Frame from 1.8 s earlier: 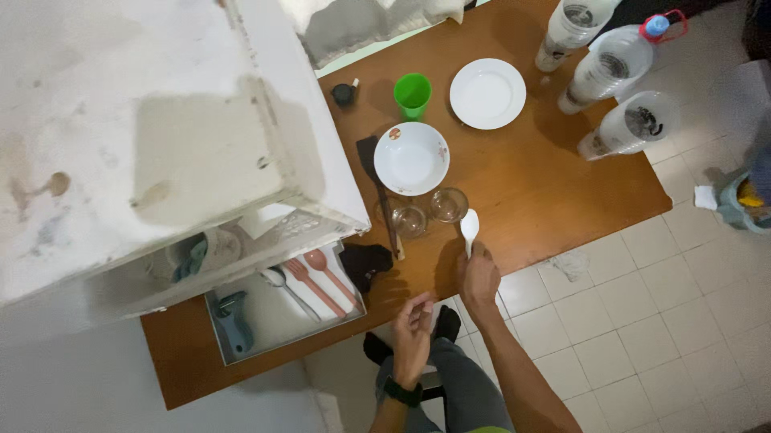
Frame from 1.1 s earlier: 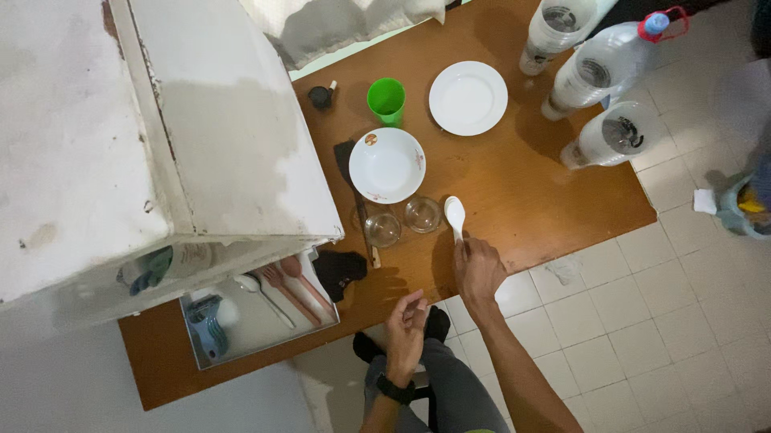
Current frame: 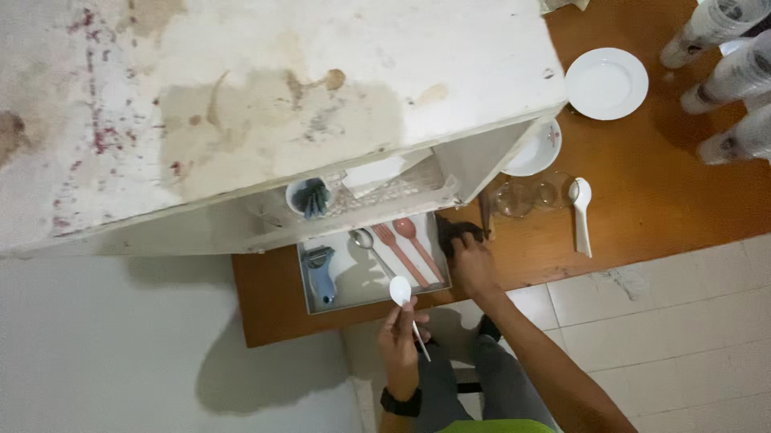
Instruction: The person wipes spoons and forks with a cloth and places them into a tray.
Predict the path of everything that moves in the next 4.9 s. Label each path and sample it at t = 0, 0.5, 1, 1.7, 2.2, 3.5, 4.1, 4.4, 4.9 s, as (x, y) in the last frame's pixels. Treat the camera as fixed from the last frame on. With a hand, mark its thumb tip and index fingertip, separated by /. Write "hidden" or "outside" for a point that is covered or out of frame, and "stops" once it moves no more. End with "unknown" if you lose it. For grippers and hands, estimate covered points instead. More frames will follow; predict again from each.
white plastic spoon: (406, 308) (435, 316) (471, 343) (489, 368) (503, 356) (506, 354) (507, 345) stops
black cloth: (458, 233) (467, 314) (536, 346) (510, 320) (511, 313) (513, 303) (516, 309) stops
left hand: (404, 307)/(411, 298) (458, 342)/(450, 308) (460, 348)/(475, 360) (484, 341)/(488, 356) (489, 345)/(492, 359) (498, 339)/(498, 355) (497, 336)/(501, 352) (497, 337)/(500, 351) (495, 335)/(502, 346)
right hand: (452, 258)/(455, 244) (476, 305)/(482, 306) (533, 334)/(535, 322) (531, 329)/(527, 325) (539, 325)/(539, 310) (535, 321)/(543, 300) (536, 324)/(542, 300) (537, 330)/(539, 305) (534, 325)/(542, 294)

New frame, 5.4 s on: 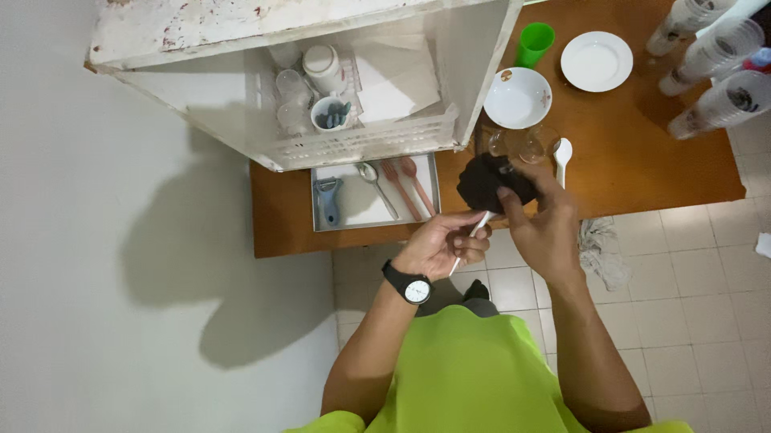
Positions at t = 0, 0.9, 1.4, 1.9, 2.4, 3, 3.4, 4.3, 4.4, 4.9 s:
white plastic spoon: (481, 224) (479, 221) (477, 225) (483, 219) (485, 210) (465, 172) (458, 185) (440, 200) (434, 200) (447, 213)
black cloth: (492, 183) (488, 179) (489, 187) (496, 182) (505, 165) (464, 219) (463, 236) (455, 233) (452, 235) (476, 200)
left hand: (479, 212)/(479, 220) (473, 212)/(479, 217) (475, 214)/(477, 221) (475, 214)/(480, 224) (474, 212)/(485, 215) (410, 203)/(417, 192) (445, 209)/(450, 197) (441, 207)/(446, 198) (432, 210)/(439, 208) (445, 222)/(454, 220)
right hand: (503, 190)/(511, 162) (501, 187)/(506, 170) (498, 196)/(505, 164) (505, 188)/(512, 165) (510, 174)/(501, 180) (476, 212)/(469, 205) (467, 223)/(465, 223) (456, 227)/(439, 237) (455, 232)/(443, 228) (492, 224)/(478, 188)

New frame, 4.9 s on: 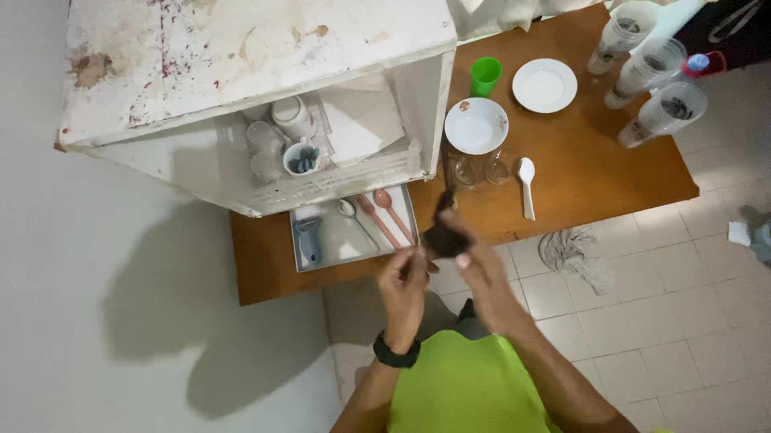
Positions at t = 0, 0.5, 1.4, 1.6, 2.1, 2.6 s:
white plastic spoon: (422, 248) (427, 274) (457, 236) (459, 225) (465, 235) (477, 250)
black cloth: (445, 236) (447, 270) (464, 238) (463, 247) (475, 265) (518, 237)
left hand: (421, 256)/(430, 253) (427, 278)/(425, 273) (440, 267)/(445, 269) (452, 269)/(459, 277) (465, 243)/(466, 235) (471, 261)/(473, 258)
right hand: (461, 258)/(446, 223) (454, 264)/(437, 244) (477, 240)/(467, 246) (470, 248)/(458, 252) (476, 270)/(464, 257) (532, 236)/(525, 223)

